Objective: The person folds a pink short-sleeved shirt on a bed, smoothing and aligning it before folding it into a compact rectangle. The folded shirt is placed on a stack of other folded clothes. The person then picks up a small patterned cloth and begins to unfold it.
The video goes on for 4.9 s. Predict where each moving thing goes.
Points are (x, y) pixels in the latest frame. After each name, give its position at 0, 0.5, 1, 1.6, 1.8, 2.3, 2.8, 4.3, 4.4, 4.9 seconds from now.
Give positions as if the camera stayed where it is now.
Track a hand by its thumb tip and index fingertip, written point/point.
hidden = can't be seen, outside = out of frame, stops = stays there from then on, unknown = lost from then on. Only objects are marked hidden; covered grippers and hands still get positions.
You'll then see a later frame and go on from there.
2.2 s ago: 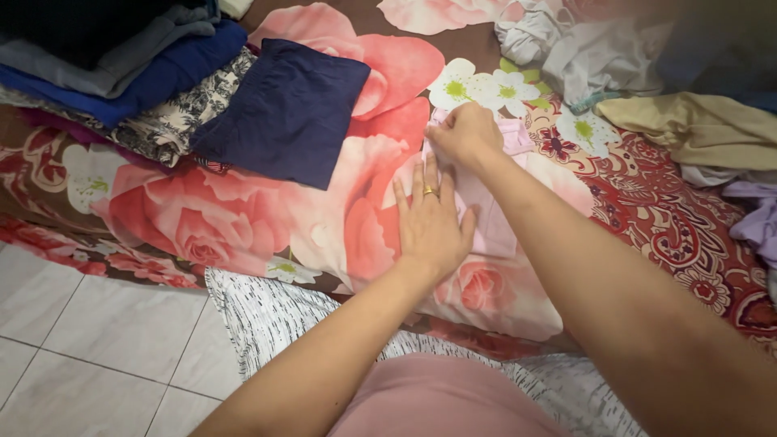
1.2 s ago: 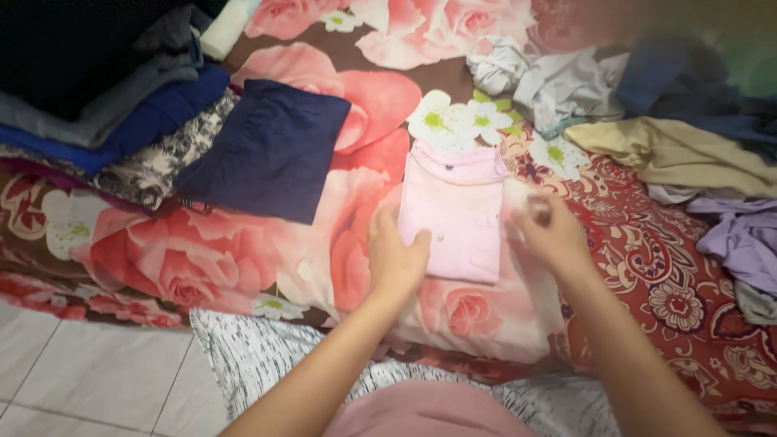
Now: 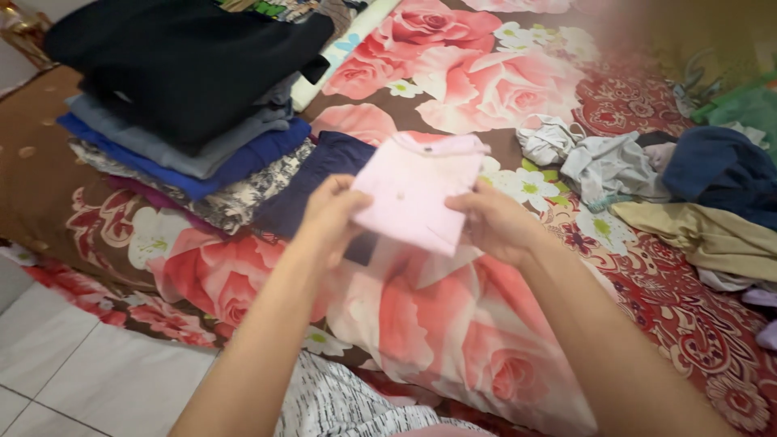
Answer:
pink short-sleeved shirt: (419, 191) (340, 169) (341, 178) (331, 175) (335, 179) (344, 178) stops
small teal patterned garment: (609, 169) (609, 169) (609, 169) (609, 169) (609, 169) (609, 169) (609, 169) (575, 221) (567, 227) (515, 237)
left hand: (367, 199)/(363, 186) (308, 175)/(293, 161) (294, 196)/(292, 183) (367, 190)/(361, 158) (368, 192)/(359, 165) (499, 241)/(499, 208) (512, 263)/(513, 233) (510, 249)/(497, 224) (514, 250)/(503, 221) (491, 230)/(494, 217)
right hand: (451, 202)/(444, 174) (367, 178)/(385, 150) (362, 214)/(359, 187) (434, 225)/(436, 191) (463, 235)/(466, 205) (504, 250)/(511, 223) (540, 232)/(550, 209) (505, 223)/(502, 194) (500, 222)/(497, 190) (505, 243)/(528, 224)

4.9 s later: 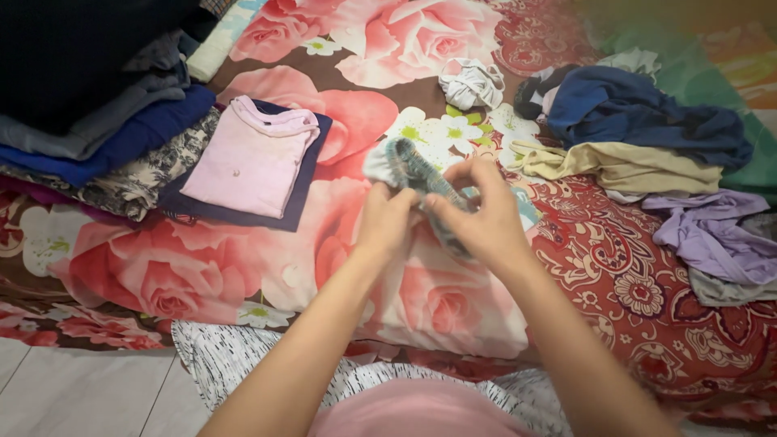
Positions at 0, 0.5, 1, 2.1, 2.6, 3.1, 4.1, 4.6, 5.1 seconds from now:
small teal patterned garment: (437, 192) (444, 227) (466, 202) (466, 209) (476, 205) (472, 161) (473, 200) (470, 192) (492, 187)
left hand: (418, 190)/(421, 176) (429, 208)/(435, 195) (466, 183)/(467, 143) (468, 175)/(477, 174) (425, 156)/(402, 139) (448, 168)/(460, 189) (411, 144)/(428, 150) (549, 160)/(551, 138) (585, 225)/(610, 206)
right hand: (431, 200)/(450, 177) (485, 198)/(477, 193) (515, 173)/(521, 161) (450, 198)/(432, 193) (499, 168)/(489, 143) (493, 149)/(491, 131) (578, 204)/(584, 213) (521, 185)/(499, 170) (528, 176)/(468, 163)

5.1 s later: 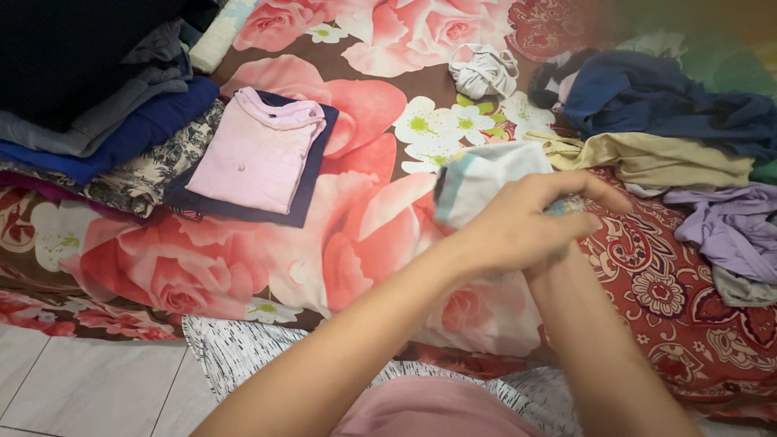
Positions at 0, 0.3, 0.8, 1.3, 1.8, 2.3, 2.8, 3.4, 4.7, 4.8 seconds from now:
small teal patterned garment: (495, 182) (500, 220) (466, 177) (449, 189) (453, 190) (437, 156) (448, 176) (431, 188) (456, 248) (459, 248)
left hand: (594, 223)/(622, 202) (545, 206)/(574, 195) (364, 103)/(371, 94) (403, 207)/(374, 196) (415, 200)/(398, 202) (399, 123)/(394, 94) (412, 159)/(402, 117) (409, 203)/(403, 177) (372, 193)/(384, 205) (379, 183)/(394, 192)
right hand: (534, 169)/(471, 157) (522, 169)/(478, 160) (596, 150)/(587, 142) (538, 211)/(541, 193) (477, 223)/(478, 216) (529, 186)/(515, 186) (564, 180)/(570, 173) (485, 214)/(489, 198) (491, 166)/(489, 163) (467, 169)/(481, 158)

